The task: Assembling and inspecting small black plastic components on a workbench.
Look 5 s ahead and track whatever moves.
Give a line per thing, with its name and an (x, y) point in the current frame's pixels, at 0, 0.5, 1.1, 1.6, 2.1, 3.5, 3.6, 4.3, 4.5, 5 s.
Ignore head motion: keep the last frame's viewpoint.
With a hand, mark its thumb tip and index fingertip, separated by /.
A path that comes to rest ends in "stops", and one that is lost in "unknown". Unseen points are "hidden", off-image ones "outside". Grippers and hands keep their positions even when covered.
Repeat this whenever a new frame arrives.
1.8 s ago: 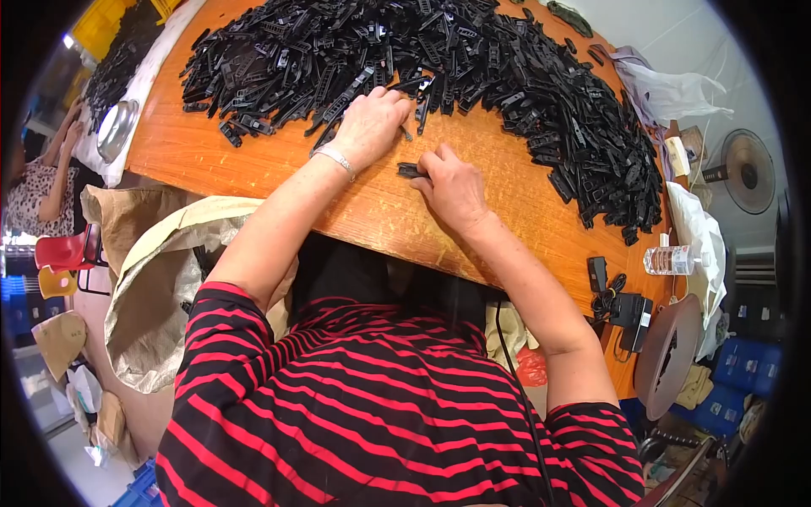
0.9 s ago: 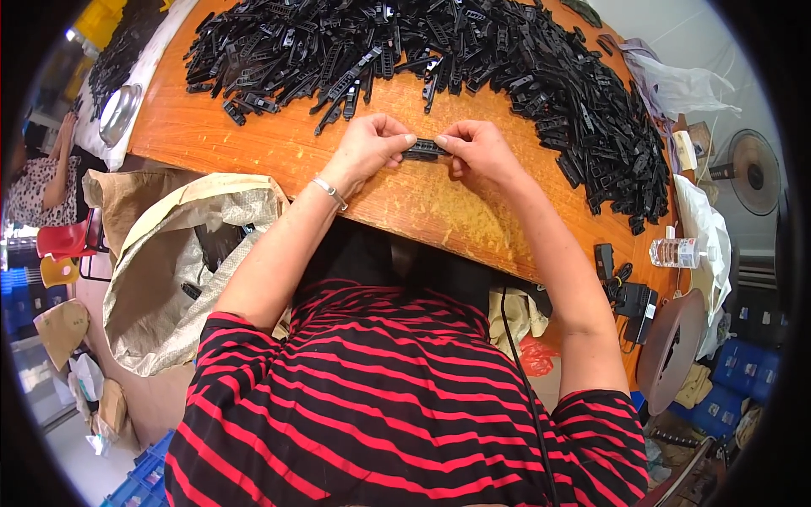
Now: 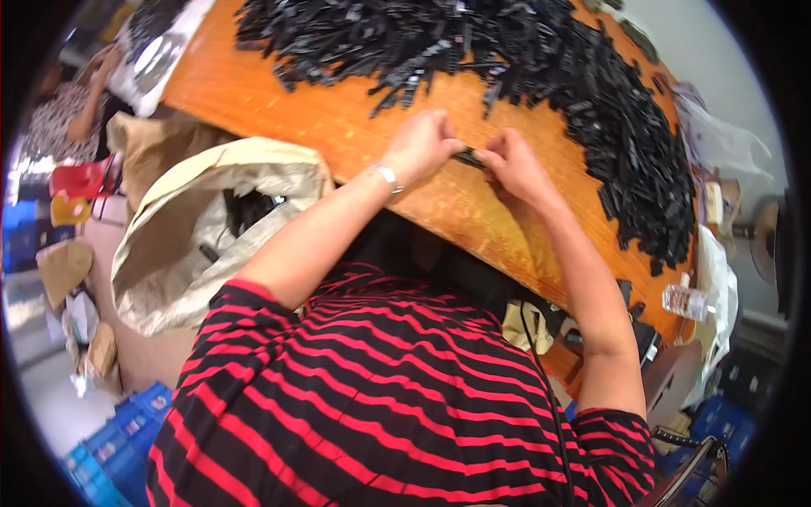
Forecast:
black plastic clip base: (466, 160) (411, 196) hidden hidden hidden hidden hidden hidden hidden hidden
black slotted clip lever: (468, 155) (410, 191) hidden hidden hidden hidden hidden hidden hidden hidden
black slotted clip lever: hidden hidden hidden hidden hidden hidden hidden hidden (429, 102) (440, 122)
left hand: (458, 146)/(442, 139) (415, 194)/(414, 185) (333, 275)/(334, 266) (306, 315)/(304, 316) (203, 308)/(210, 309) (372, 246)/(385, 233) (387, 221)/(400, 206) (414, 108)/(420, 75) (416, 118)/(426, 86) (415, 134)/(419, 101)
right hand: (475, 152)/(492, 152) (441, 189)/(447, 181) (548, 307)/(544, 309) (475, 345)/(474, 344) (488, 352)/(486, 342) (543, 342)/(543, 342) (555, 338)/(552, 342) (534, 106)/(526, 78) (519, 134)/(518, 109) (518, 155)/(524, 140)

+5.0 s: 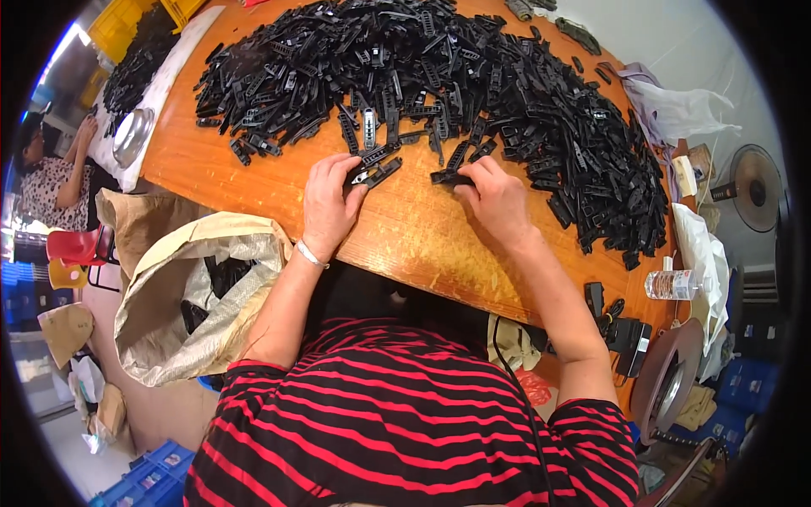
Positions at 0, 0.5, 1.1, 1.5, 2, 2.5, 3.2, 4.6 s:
black plastic clip base: (449, 177) (408, 208) (410, 216) (411, 216) (414, 219) (413, 215) (406, 236) hidden
black slotted clip lever: (381, 172) (385, 170) (417, 189) (413, 206) (413, 211) (413, 209) (406, 230) hidden
left hand: (362, 188)/(358, 157) (375, 180)/(372, 163) (397, 195)/(397, 188) (399, 196)/(396, 198) (399, 205)/(391, 206) (403, 209)/(384, 203) (413, 244)/(399, 228) (421, 189)/(428, 167)
right hand: (461, 188)/(463, 173) (417, 217)/(422, 209) (432, 197)/(429, 176) (427, 200)/(430, 205) (425, 206)/(433, 209) (423, 206)/(437, 207) (426, 230)/(426, 225) (472, 169)/(473, 160)

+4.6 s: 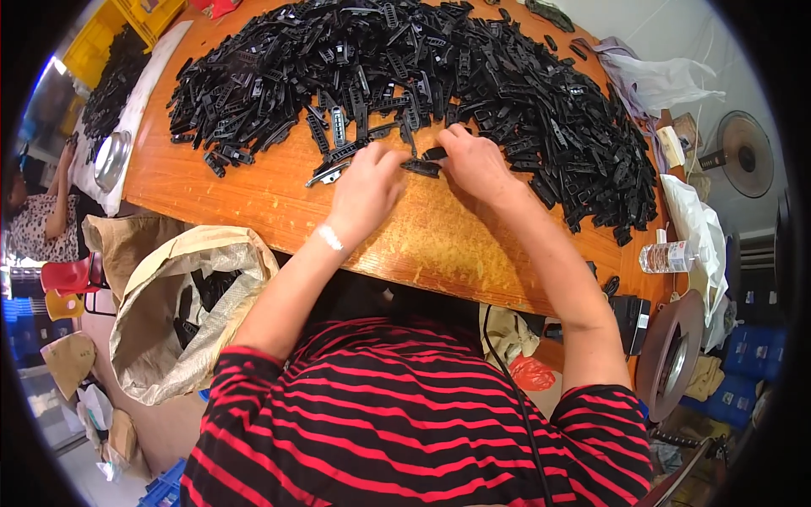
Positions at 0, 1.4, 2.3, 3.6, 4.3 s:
black plastic clip base: (421, 167) (410, 205) (408, 211) hidden hidden
black plastic clip base: hidden (465, 144) (465, 144) (370, 213) (375, 217)
black slotted clip lever: (328, 172) (328, 172) (328, 172) (340, 177) (374, 209)
left hand: (397, 182)/(401, 159) (398, 185)/(391, 189) (393, 197)/(380, 197) (339, 190)/(327, 184) (357, 195)/(351, 188)
right hand: (448, 157)/(449, 147) (423, 194)/(427, 199) (420, 206)/(432, 205) (379, 222)/(384, 206) (390, 202)/(383, 197)

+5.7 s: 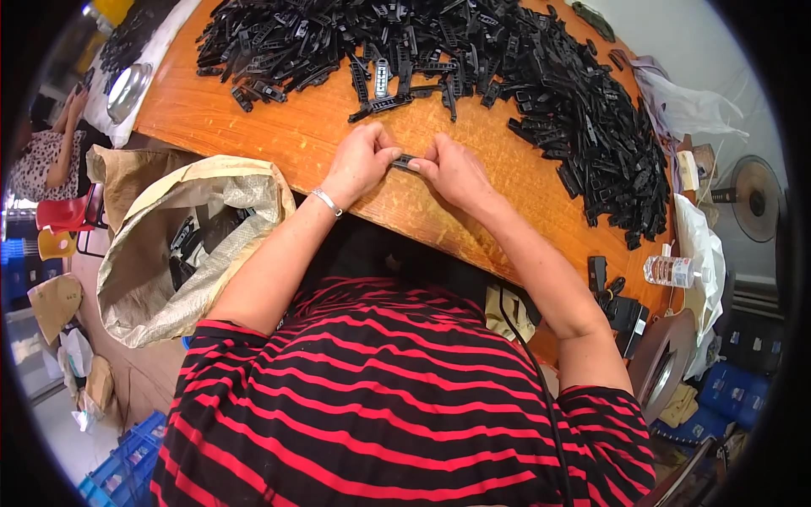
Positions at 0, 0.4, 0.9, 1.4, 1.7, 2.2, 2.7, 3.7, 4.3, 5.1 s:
black plastic clip base: (405, 165) (292, 197) hidden hidden hidden hidden hidden hidden hidden hidden
black slotted clip lever: (405, 160) (291, 193) hidden hidden hidden hidden hidden hidden hidden hidden
black plastic clip base: hidden hidden (484, 130) (401, 151) (405, 152) (408, 156) (409, 157) (236, 207) hidden hidden
black slotted clip lever: (388, 103) (388, 103) (388, 103) (390, 107) (403, 130) (409, 148) (409, 149) (242, 202) hidden hidden
black plastic clip base: hidden hidden hidden (517, 143) (517, 143) (517, 143) (517, 143) (511, 144) (412, 159) (417, 165)
black slotted clip lever: hidden hidden hidden hidden (379, 103) (379, 103) (379, 103) (379, 103) (365, 133) (416, 156)
left hand: (395, 152)/(382, 150) (270, 191)/(260, 190) (318, 149)/(311, 142) (371, 117)/(366, 104) (382, 139)/(379, 123) (397, 136)/(391, 135) (397, 139)/(385, 138) (213, 208)/(206, 212) (365, 152)/(352, 141) (402, 148)/(396, 148)
right hand: (411, 161)/(434, 158) (450, 157)/(461, 155) (490, 136)/(493, 132) (416, 160)/(417, 159) (431, 130)/(429, 129) (423, 150)/(427, 154) (423, 150)/(429, 155) (505, 151)/(509, 142) (415, 169)/(426, 154) (432, 154)/(436, 160)

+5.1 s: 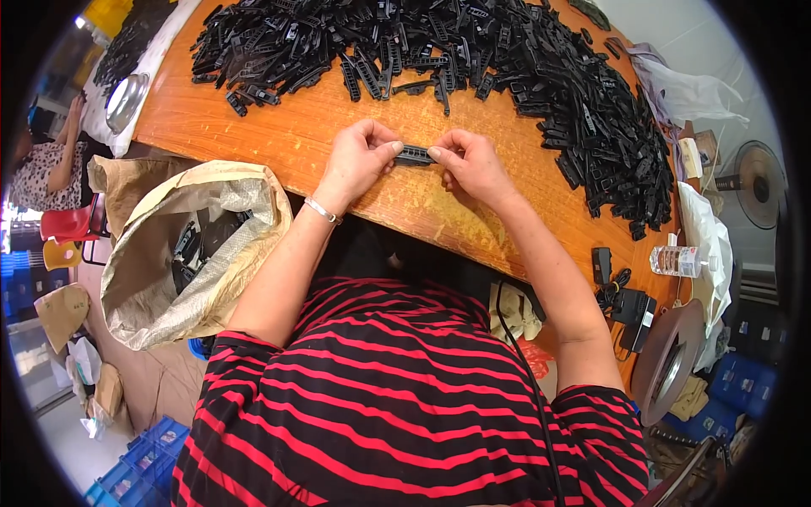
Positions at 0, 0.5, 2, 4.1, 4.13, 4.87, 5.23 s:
woven beige sack: (194, 251) (194, 251) (194, 251) (226, 286) (226, 287) (214, 282) (216, 269)
left hand: (399, 144)/(394, 145) (400, 149)/(390, 151) (265, 259)/(256, 250) (259, 271)/(255, 257) (259, 274)/(255, 259) (226, 231)/(240, 184) (223, 178)/(225, 144)
right hand: (430, 150)/(435, 155) (426, 152)/(438, 156) (427, 200)/(425, 198) stops

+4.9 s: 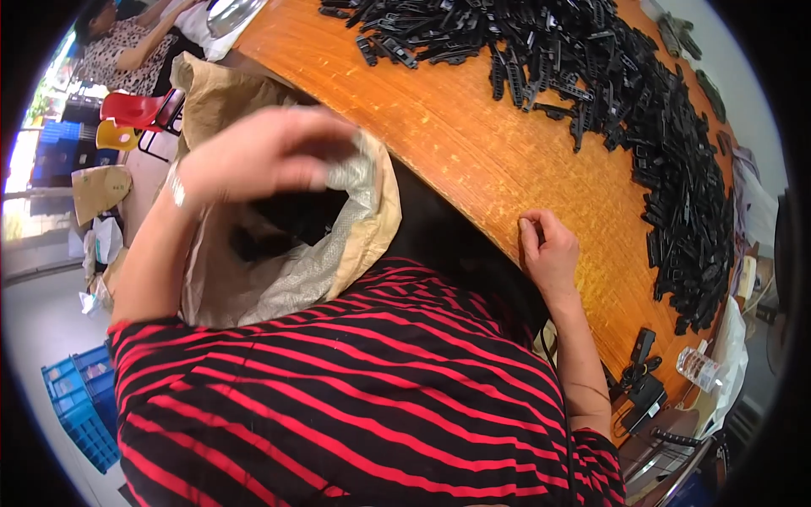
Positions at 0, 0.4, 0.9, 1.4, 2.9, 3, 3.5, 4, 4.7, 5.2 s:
woven beige sack: (289, 228) (287, 210) (278, 225) (269, 203) (266, 196) stops
black slotted clip lever: hidden hidden hidden hidden hidden hidden (479, 135) (488, 135) (483, 150) (513, 169)
black plastic clip base: hidden hidden hidden hidden hidden hidden (542, 173) (542, 173) (530, 188) (513, 202)
left hand: (320, 180)/(350, 136) (323, 120)/(337, 87) (314, 131)/(336, 102) (222, 175)/(236, 152) (389, 65)/(390, 32) (417, 76)/(424, 42) (468, 147)/(480, 111) (472, 149)/(490, 134) (466, 149)/(474, 140) (513, 176)/(519, 159)
right hand: (524, 220)/(527, 219) (524, 222)/(527, 219) (432, 209)/(425, 198) (386, 181)/(374, 167) (621, 209)/(624, 202) (628, 213)/(633, 206) (627, 198)/(631, 189) (582, 192)/(584, 183) (537, 195)/(540, 192) (532, 182)/(523, 183)

